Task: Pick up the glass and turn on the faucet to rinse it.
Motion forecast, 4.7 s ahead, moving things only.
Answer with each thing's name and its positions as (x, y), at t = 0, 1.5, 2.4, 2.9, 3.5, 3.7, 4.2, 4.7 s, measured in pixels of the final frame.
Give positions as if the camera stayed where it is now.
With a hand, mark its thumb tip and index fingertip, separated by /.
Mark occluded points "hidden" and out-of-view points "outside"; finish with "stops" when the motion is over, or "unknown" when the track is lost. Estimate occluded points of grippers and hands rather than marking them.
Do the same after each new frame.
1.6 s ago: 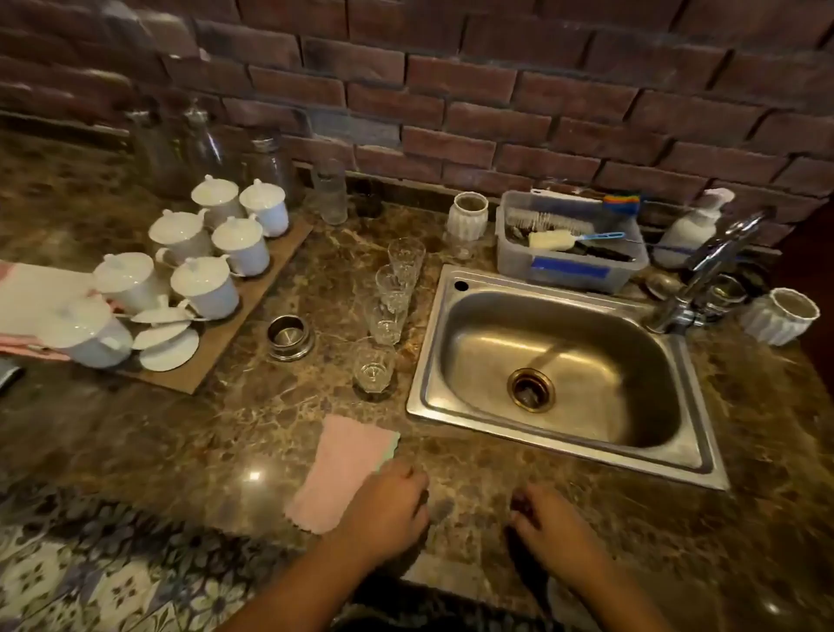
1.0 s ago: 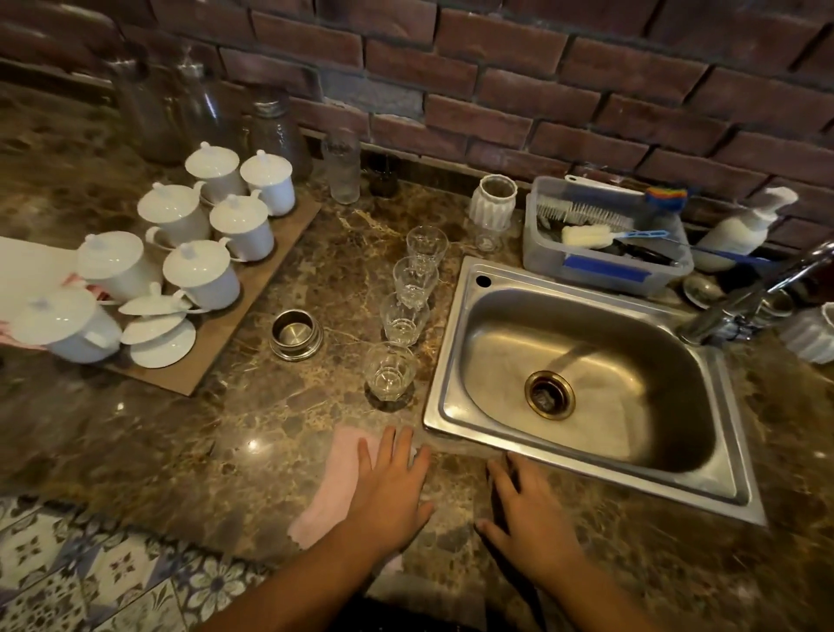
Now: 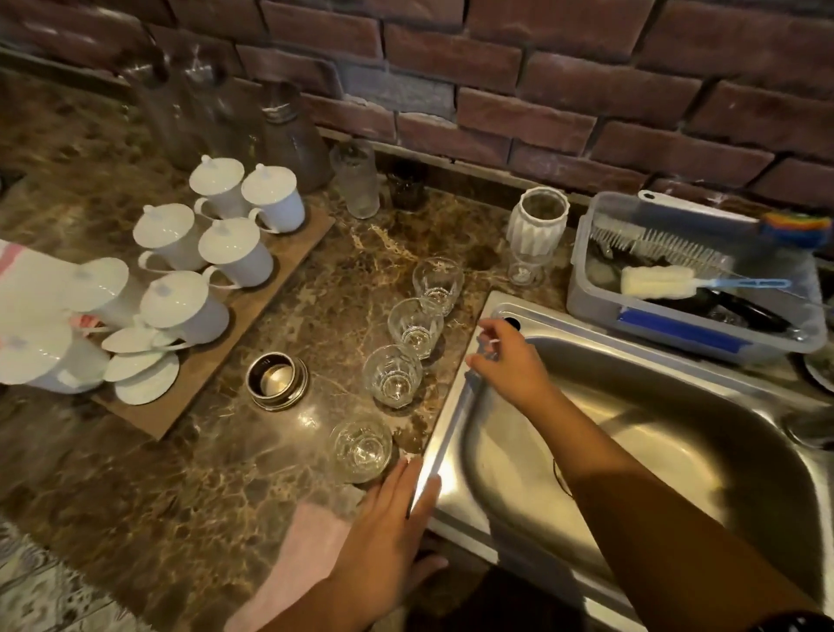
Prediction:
small clear faceted glass: (438, 285) (481, 287) (697, 548) (747, 525) (756, 494) (747, 476) (729, 465) (738, 465)
left hand: (444, 568)/(434, 478) (451, 554)/(429, 475) (564, 526)/(551, 495) (773, 553)/(739, 496) (800, 561)/(754, 476) (797, 540)/(739, 459) (773, 520)/(724, 450) (788, 517)/(734, 450)
right hand: (466, 360)/(476, 328) (465, 314)/(488, 262) (663, 582)/(714, 514) (719, 558)/(768, 497) (809, 531)/(817, 476) outside outside outside

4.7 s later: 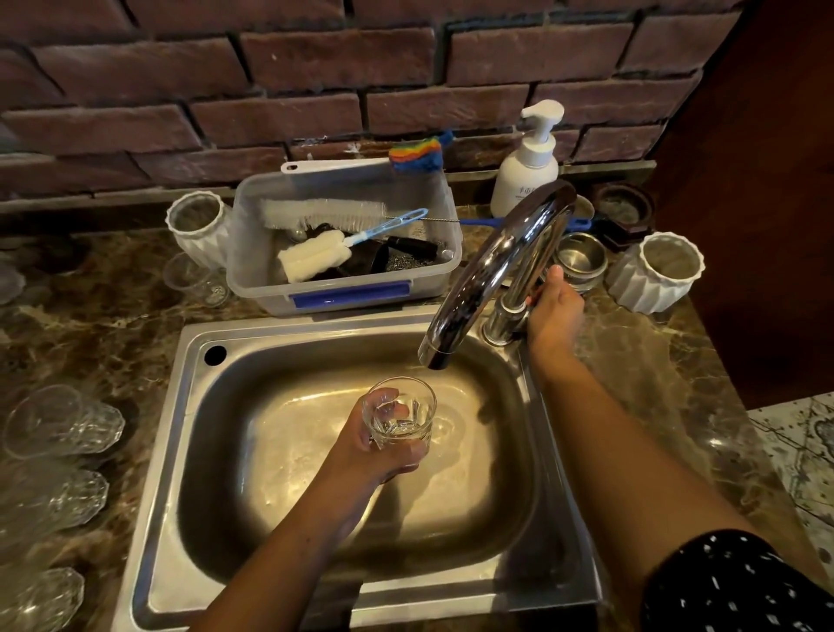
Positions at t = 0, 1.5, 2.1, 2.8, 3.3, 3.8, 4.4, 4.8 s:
small clear faceted glass: (399, 414) (392, 427) (381, 438) (378, 433) (381, 434) (392, 438) (376, 422) (385, 423)
left hand: (426, 452)/(408, 396) (422, 460)/(398, 404) (415, 485)/(385, 411) (378, 430)/(399, 414) (371, 447)/(391, 427) (369, 439)/(380, 448) (382, 446)/(389, 443) (381, 446)/(392, 435)
right hand: (558, 268)/(528, 290) (557, 313)/(569, 302) (386, 444)/(379, 420) (376, 397)/(371, 408) (392, 409)/(384, 415) (383, 393)/(381, 420) (413, 410)/(386, 405) (393, 398)/(382, 400)

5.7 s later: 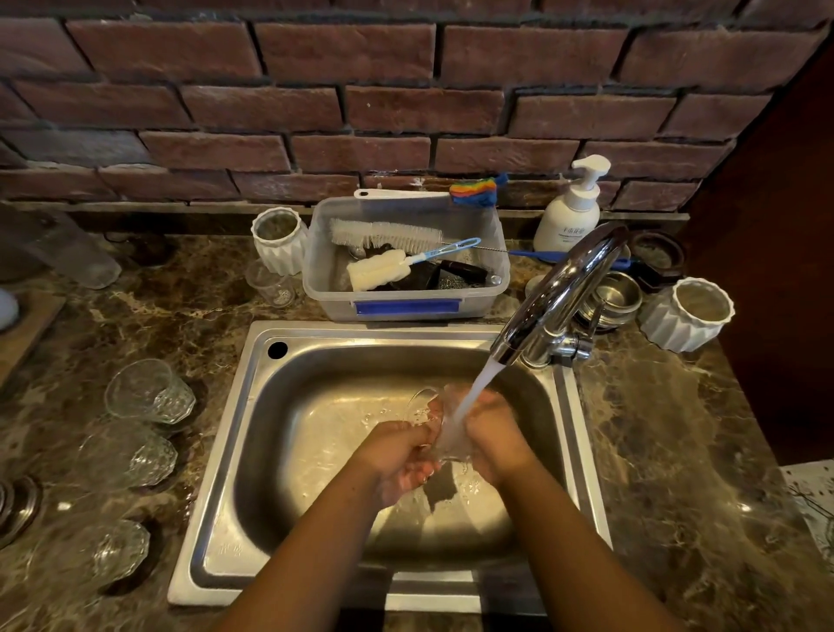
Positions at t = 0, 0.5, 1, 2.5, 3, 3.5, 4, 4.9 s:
small clear faceted glass: (440, 424) (445, 415) (448, 432) (437, 415) (445, 415) (442, 413) (442, 427) (420, 435)
left hand: (435, 439)/(441, 444) (429, 442)/(432, 439) (457, 391)/(452, 391) (405, 416)/(424, 421) (413, 417)/(433, 421) (412, 415)/(430, 418) (408, 419)/(431, 414) (416, 404)/(431, 405)
right hand: (451, 407)/(436, 408) (451, 363)/(433, 390) (480, 396)/(439, 407) (417, 456)/(444, 388) (426, 458)/(450, 391) (426, 452)/(449, 387) (425, 452)/(446, 404) (438, 401)/(418, 404)

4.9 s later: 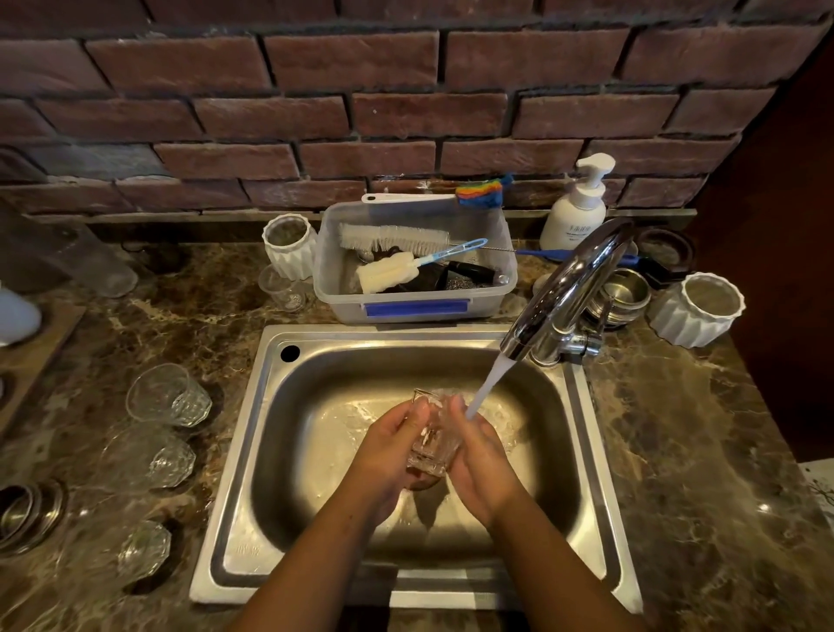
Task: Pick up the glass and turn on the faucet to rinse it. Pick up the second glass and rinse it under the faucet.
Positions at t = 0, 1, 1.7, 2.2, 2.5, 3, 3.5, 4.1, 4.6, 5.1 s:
small clear faceted glass: (433, 434) (423, 494) (553, 468) (642, 395) (657, 380) (654, 379) (650, 380) (642, 388) stops
left hand: (428, 403)/(443, 404) (418, 465)/(425, 475) (554, 475)/(545, 440) (654, 434)/(632, 379) (682, 409)/(649, 354) (657, 408)/(642, 353) (643, 409)/(627, 358) (629, 454)/(610, 394) (429, 552)/(425, 512) (308, 606)/(303, 550)
right hand: (450, 400)/(429, 403) (437, 444)/(415, 464) (559, 464)/(554, 447) (644, 415)/(648, 375) (656, 406)/(666, 356) (658, 408)/(664, 354) (657, 410)/(661, 357) (648, 450)/(672, 416) (485, 535)/(492, 504) (288, 529)/(300, 495)

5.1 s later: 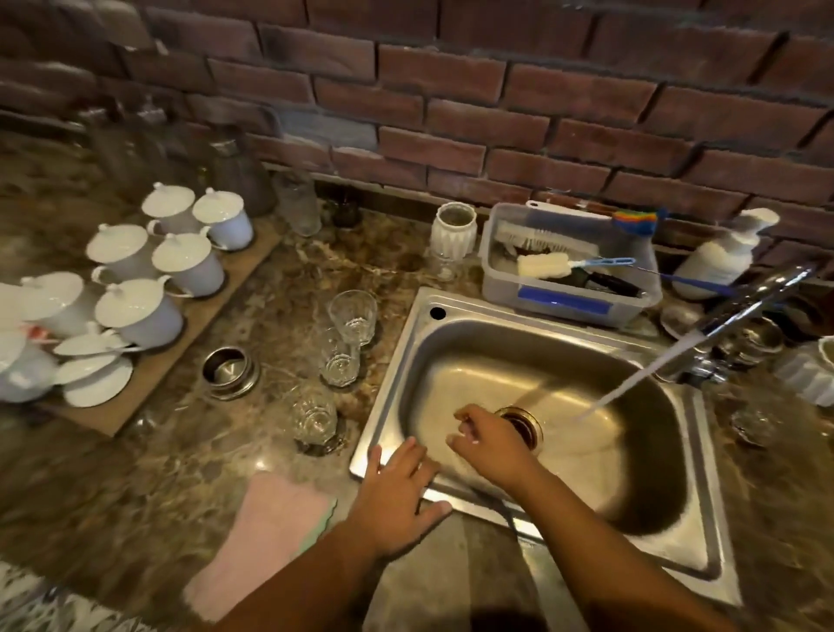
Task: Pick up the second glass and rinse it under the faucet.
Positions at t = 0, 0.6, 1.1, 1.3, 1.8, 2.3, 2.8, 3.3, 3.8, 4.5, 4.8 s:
small clear faceted glass: (353, 318) (353, 318) (357, 313) (388, 316) (532, 401) (593, 423) (576, 419) (585, 406) (589, 408) (578, 406) (581, 408)
left hand: (450, 501)/(438, 464) (448, 503)/(431, 471) (448, 504)/(430, 465) (448, 505)/(429, 467) (447, 490)/(433, 479) (512, 493)/(498, 500) (514, 472)/(515, 485) (567, 375)/(590, 391) (591, 380)/(609, 381) (565, 357)/(597, 382) (558, 360)/(592, 386)
right hand: (446, 437)/(451, 417) (361, 342)/(375, 299) (356, 337)/(362, 297) (379, 337)/(395, 301) (515, 416)/(539, 371) (580, 421)/(596, 396) (584, 399)/(577, 391) (592, 388)/(598, 374) (624, 378)/(601, 377) (612, 345)/(590, 372) (619, 370)/(594, 374)

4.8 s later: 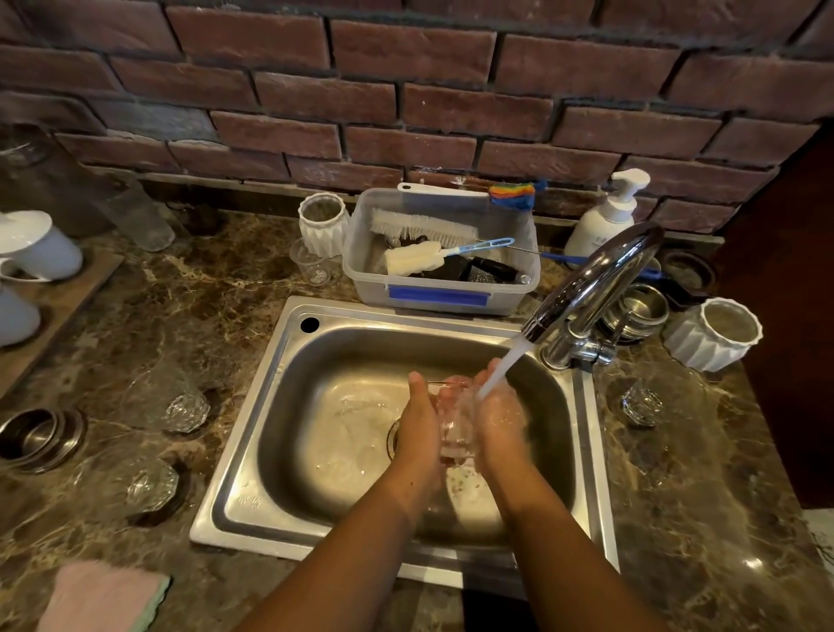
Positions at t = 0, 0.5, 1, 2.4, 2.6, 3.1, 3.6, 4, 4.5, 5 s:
small clear faceted glass: (455, 418) (453, 414) (463, 412) (461, 417) (463, 414) (455, 414) (465, 409) (468, 407) (454, 400) (458, 405)
left hand: (413, 374)/(459, 395) (422, 370)/(465, 399) (432, 367)/(466, 395) (471, 380)/(472, 394) (450, 372)/(469, 385) (435, 381)/(460, 400) (439, 380)/(469, 398) (437, 377)/(468, 395) (432, 370)/(456, 386) (439, 368)/(458, 387)
right hand: (483, 374)/(465, 379) (461, 372)/(449, 380) (492, 377)/(479, 376) (488, 360)/(469, 377) (488, 359)/(469, 371) (471, 394)/(467, 369) (457, 439)/(460, 434) (445, 434)/(443, 429) (432, 421)/(426, 423) (434, 419)/(428, 422)

